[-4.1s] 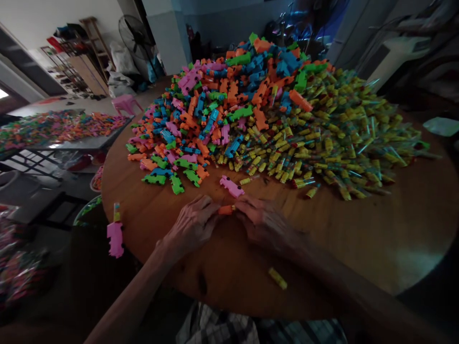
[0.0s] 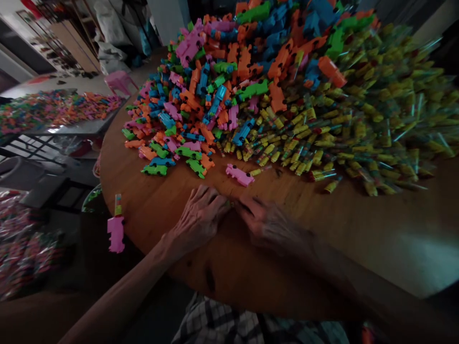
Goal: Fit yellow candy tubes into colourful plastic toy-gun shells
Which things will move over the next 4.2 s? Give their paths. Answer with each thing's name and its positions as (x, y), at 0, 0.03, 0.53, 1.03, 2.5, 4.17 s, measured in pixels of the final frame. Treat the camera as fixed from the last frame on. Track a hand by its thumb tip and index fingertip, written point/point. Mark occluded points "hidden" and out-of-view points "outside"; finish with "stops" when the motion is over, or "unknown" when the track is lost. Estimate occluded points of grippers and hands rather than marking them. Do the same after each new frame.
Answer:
pink toy shell with candy tube fitted: (116, 230) (116, 230) (116, 230) (97, 242) hidden hidden
yellow candy tube: (234, 204) (233, 204) (235, 206) (155, 195) (146, 206) (146, 206)
pink toy shell: (240, 175) (240, 175) (240, 175) hidden (235, 184) hidden
green toy shell: (196, 167) (196, 167) (196, 167) (196, 167) (196, 167) (203, 178)
left hand: (227, 206)/(225, 208) (226, 206)/(225, 208) (225, 207)/(224, 210) (157, 213)/(162, 198) (231, 186)/(236, 188) (199, 183)/(199, 178)
right hand: (249, 216)/(237, 211) (249, 216)/(237, 211) (238, 208)/(234, 211) unknown

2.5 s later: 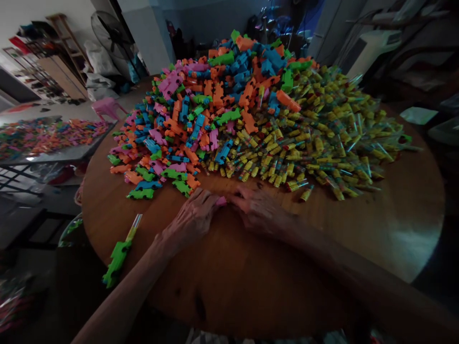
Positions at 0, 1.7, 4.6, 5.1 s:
pink toy shell: (220, 202) hidden (132, 248) (132, 248)
green toy shell: (182, 187) (190, 199) hidden (230, 213)
left hand: (217, 204)/(221, 205) (186, 203)/(186, 199) unknown
right hand: (239, 207)/(227, 202) (269, 221)/(252, 209) (245, 224)/(247, 226) (249, 217)/(241, 219)

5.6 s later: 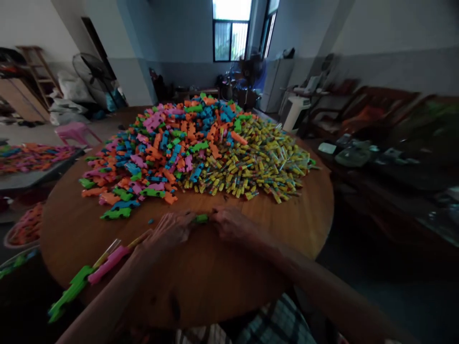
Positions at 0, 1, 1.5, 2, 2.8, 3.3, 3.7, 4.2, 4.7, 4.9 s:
green toy shell: (160, 240) (19, 306) hidden hidden hidden hidden hidden hidden hidden hidden
yellow candy tube: (210, 217) (50, 263) hidden hidden hidden hidden hidden hidden hidden hidden
orange toy shell: (169, 198) (169, 198) (197, 215) (208, 212) (205, 212) (207, 213) (139, 261) (74, 281) stops
yellow candy tube: hidden hidden hidden hidden hidden hidden (157, 251) (49, 274) stops
green toy shell: (154, 193) (154, 193) (154, 193) (154, 193) (154, 193) (154, 193) (154, 193) (162, 214) (180, 221) (183, 220)
right hand: (218, 226)/(214, 226) (248, 206)/(245, 199) (245, 209)/(240, 207) (223, 214)/(217, 213) (222, 219)/(213, 217) unknown

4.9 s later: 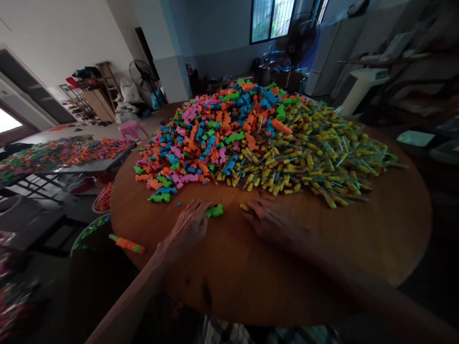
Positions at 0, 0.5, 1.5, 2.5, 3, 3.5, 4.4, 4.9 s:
green toy shell: (215, 211) (218, 212) (226, 207) (190, 223) hidden hidden hidden hidden
yellow candy tube: (245, 207) (241, 208) (234, 209) (210, 221) hidden hidden hidden hidden
green toy shell: (159, 198) (159, 198) (159, 198) (159, 198) (159, 198) (166, 204) (209, 214) (212, 219)
blue toy shell: (166, 191) (166, 191) (166, 191) (166, 191) (166, 191) (174, 197) (226, 201) (226, 201)
left hand: (203, 214)/(214, 206) (219, 216)/(223, 214) (224, 211)/(226, 213) (198, 231)/(200, 230) (125, 229)/(128, 213) (171, 207)/(169, 197) (212, 220)/(207, 203) (210, 222)/(211, 215)

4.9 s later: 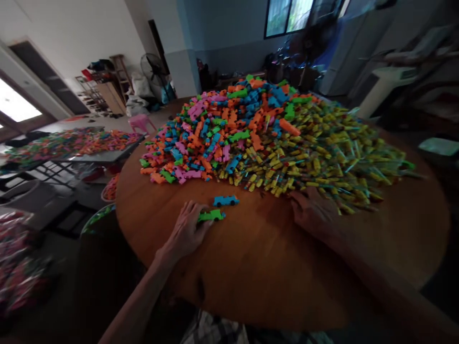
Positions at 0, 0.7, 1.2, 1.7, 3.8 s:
green toy shell: (211, 216) (216, 220) (220, 220) (221, 221) hidden
left hand: (209, 219)/(210, 212) (218, 222)/(222, 219) stops
right hand: (293, 200)/(289, 194) (244, 224)/(235, 221) (241, 229)/(230, 219) unknown

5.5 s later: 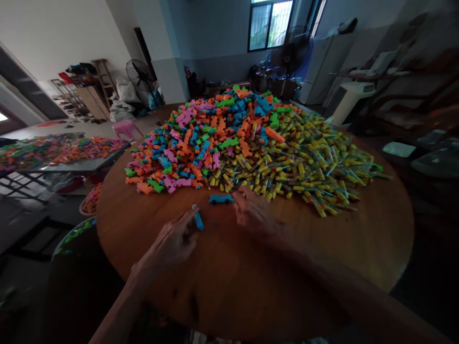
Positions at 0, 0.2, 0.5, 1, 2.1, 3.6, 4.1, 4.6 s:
blue toy shell: (221, 199) (221, 199) (221, 199) (221, 199) (221, 199) (209, 205) (212, 206) (202, 207)
blue toy shell: (198, 220) (196, 219) (202, 223) (210, 231) (217, 231) hidden (110, 253) (110, 253)
yellow candy tube: hidden hidden hidden (226, 225) (225, 227) hidden (114, 230) (114, 230)
yellow candy tube: hidden hidden hidden (244, 196) (244, 196) hidden (240, 204) (240, 209)
left hand: (192, 233)/(200, 210) (188, 228)/(202, 211) (194, 225)/(204, 220) (208, 234)/(215, 232) (211, 235)/(214, 236) unknown
right hand: (236, 205)/(232, 199) (248, 201)/(241, 195) (248, 211)/(239, 207) (237, 235)/(227, 229) (230, 231)/(226, 232) (228, 217)/(223, 208) (244, 216)/(237, 215) (244, 213)/(243, 217)

